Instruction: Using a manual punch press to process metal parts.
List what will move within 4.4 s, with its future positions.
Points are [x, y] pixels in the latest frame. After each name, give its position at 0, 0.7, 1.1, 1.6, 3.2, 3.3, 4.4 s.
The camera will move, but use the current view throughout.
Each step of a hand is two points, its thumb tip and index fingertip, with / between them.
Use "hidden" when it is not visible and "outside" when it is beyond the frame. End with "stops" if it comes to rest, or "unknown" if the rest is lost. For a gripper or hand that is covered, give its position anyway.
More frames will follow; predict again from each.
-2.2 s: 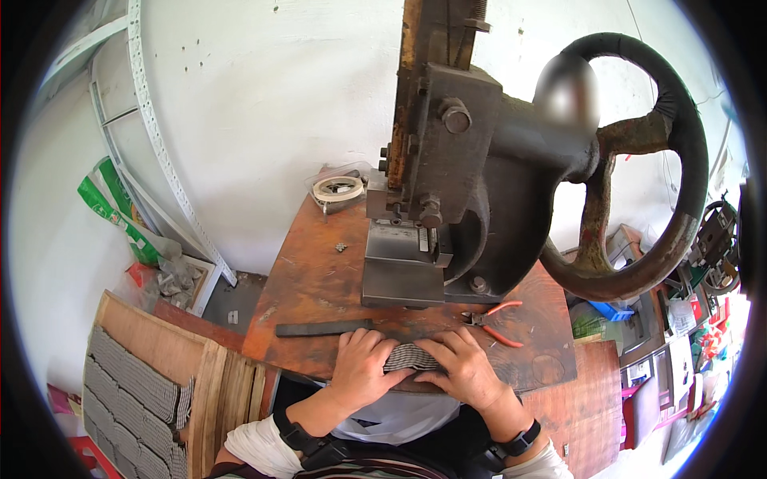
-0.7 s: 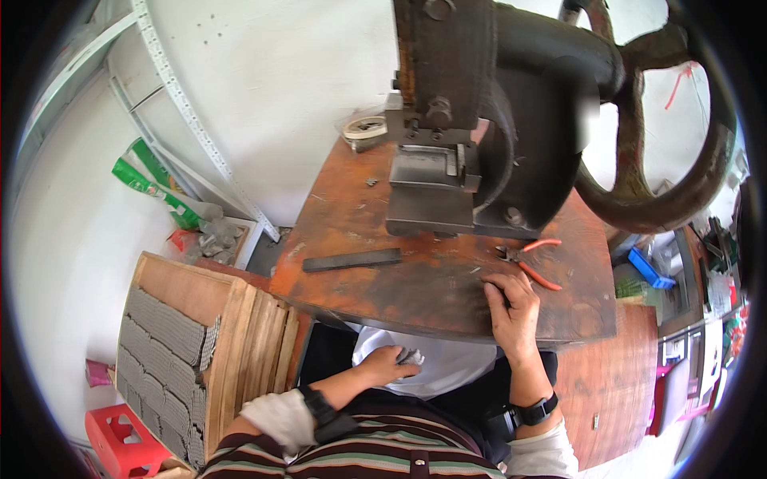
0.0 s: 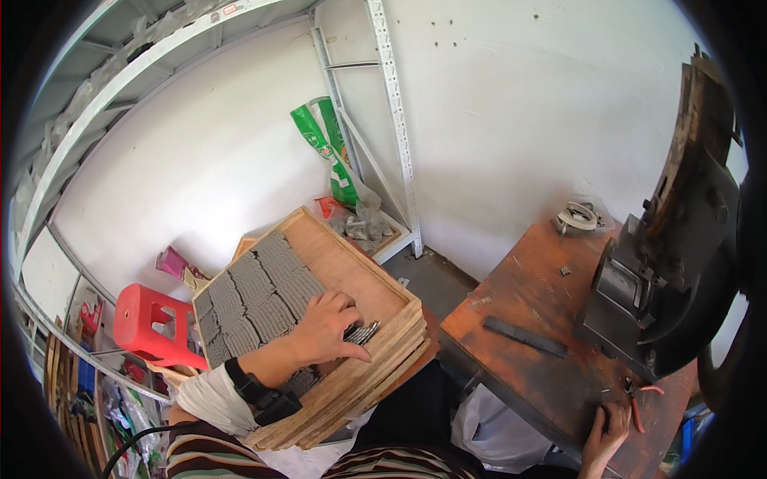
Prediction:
bundle of metal watch-band strips: [361, 332] [350, 344] stops
bundle of metal watch-band strips: hidden hidden hidden [275, 235] [294, 231] [296, 230] [593, 392]
left hand: [363, 355]/[359, 321] [324, 291]/[318, 267] [290, 242]/[269, 236] [275, 236]/[268, 240] [292, 235]/[287, 224] [294, 234]/[289, 224] [554, 394]/[563, 379]
right hand: [604, 412]/[607, 405] [603, 406]/[605, 401] [604, 403]/[604, 398] [601, 405]/[604, 401] [600, 403]/[604, 399] [600, 403]/[603, 398] [569, 406]/[595, 381]

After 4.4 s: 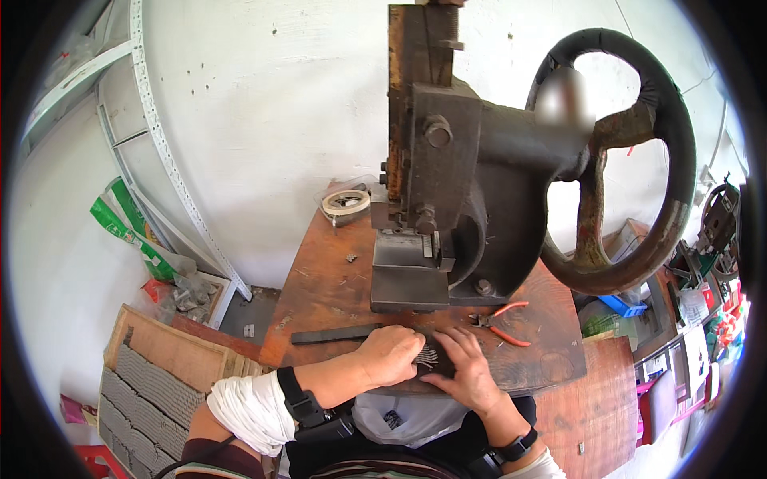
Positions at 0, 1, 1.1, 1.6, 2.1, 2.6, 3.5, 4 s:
bundle of metal watch-band strips: [425, 354] [401, 345] [411, 313] [403, 240] stops
flat dark metal bar: [337, 334] [337, 334] [337, 334] [333, 331] [329, 329] [396, 260] [383, 248] [390, 248]
left hand: [410, 365]/[410, 349] [399, 357]/[392, 327] [407, 328]/[398, 292] [404, 249]/[395, 223] [323, 338]/[316, 323] [398, 269]/[367, 253] [400, 251]/[353, 227] [404, 250]/[345, 224]
right hand: [431, 369]/[439, 337] [421, 363]/[421, 331] [433, 328]/[438, 296] [436, 256]/[440, 246] [461, 301]/[465, 294] [471, 330]/[478, 314] [696, 172]/[702, 150] [656, 97]/[649, 96]

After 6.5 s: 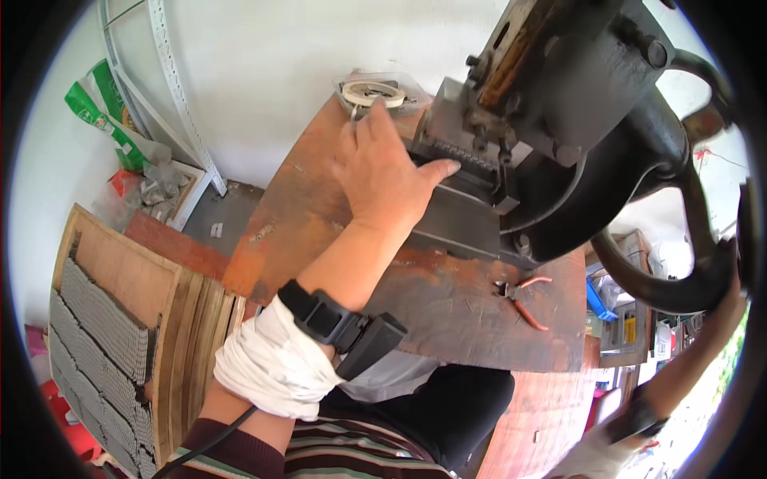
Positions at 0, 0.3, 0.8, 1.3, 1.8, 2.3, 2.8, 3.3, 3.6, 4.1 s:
bundle of metal watch-band strips: [461, 156] [461, 156] [461, 156] [467, 164] [408, 203] [398, 305] [387, 308] [375, 371] [405, 385] [407, 391]
flat dark metal bar: [441, 169] [437, 159] [330, 247] stops
left hand: [445, 167]/[383, 106] [429, 169]/[397, 141] [436, 189]/[409, 133] [455, 197]/[439, 150] [381, 211]/[382, 206] [399, 323]/[382, 283] [359, 252]/[398, 281] [343, 314]/[388, 346] [373, 327]/[412, 356] [377, 330]/[427, 361]

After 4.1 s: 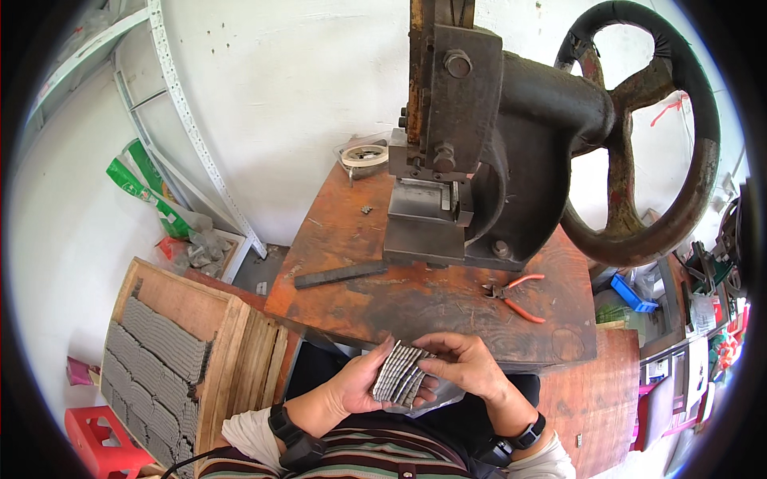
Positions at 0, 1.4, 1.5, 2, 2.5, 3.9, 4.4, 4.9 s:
single metal watch-band strip: hidden [458, 349] [465, 350] [453, 354] [451, 350] [455, 354] [528, 338] [563, 298]
left hand: [384, 334]/[427, 356] [413, 389]/[406, 385] [425, 400]/[421, 389] [439, 362]/[443, 356] [433, 355]/[439, 345] [441, 350]/[446, 348] [401, 342]/[406, 338] [194, 326]/[188, 315]
right hand: [421, 366]/[414, 344] [484, 333]/[485, 332] [483, 337]/[483, 335] [473, 342]/[470, 329] [465, 362]/[465, 350] [464, 358]/[455, 348] [513, 337]/[514, 329] [575, 298]/[575, 295]

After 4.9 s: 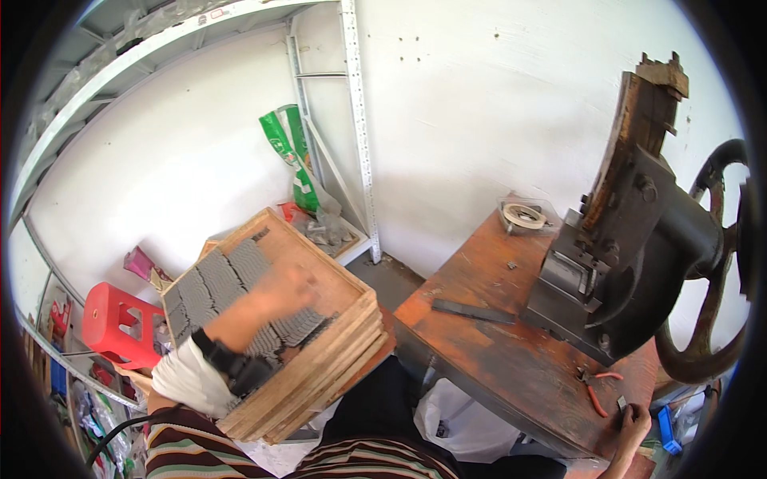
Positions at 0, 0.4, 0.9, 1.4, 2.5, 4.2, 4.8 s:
bundle of metal watch-band strips: hidden hidden [239, 246] [240, 250] [558, 381] [535, 372] [570, 273]
single metal watch-band strip: [622, 404] [624, 405] [629, 405] [630, 406] outside outside outside
left hand: [310, 294]/[307, 282] [257, 228]/[255, 227] [242, 254]/[242, 243] [240, 252]/[236, 241] [529, 387]/[538, 368] [508, 385]/[528, 360] [553, 287]/[556, 261]
right hand: [631, 407]/[632, 405] [634, 409]/[634, 407] [635, 407]/[636, 406] [637, 409]/[637, 407] outside [524, 394]/[543, 363] [575, 300]/[587, 281]

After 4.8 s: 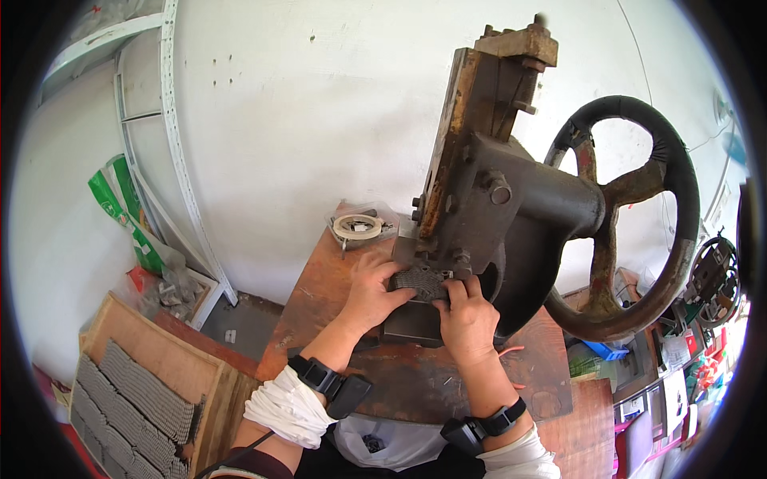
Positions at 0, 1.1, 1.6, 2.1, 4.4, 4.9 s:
large spoked press handwheel: [617, 210] [617, 210] [617, 210] [617, 210] [586, 231] [599, 226]
left hand: [410, 294]/[405, 267] [409, 298]/[385, 279] [411, 281]/[382, 260] [411, 281]/[384, 257] [417, 283]/[355, 241] [415, 282]/[353, 240]
right hand: [439, 301]/[446, 279] [456, 360]/[462, 356] [452, 359]/[457, 355] [453, 362]/[457, 357] [662, 254]/[660, 238] unknown

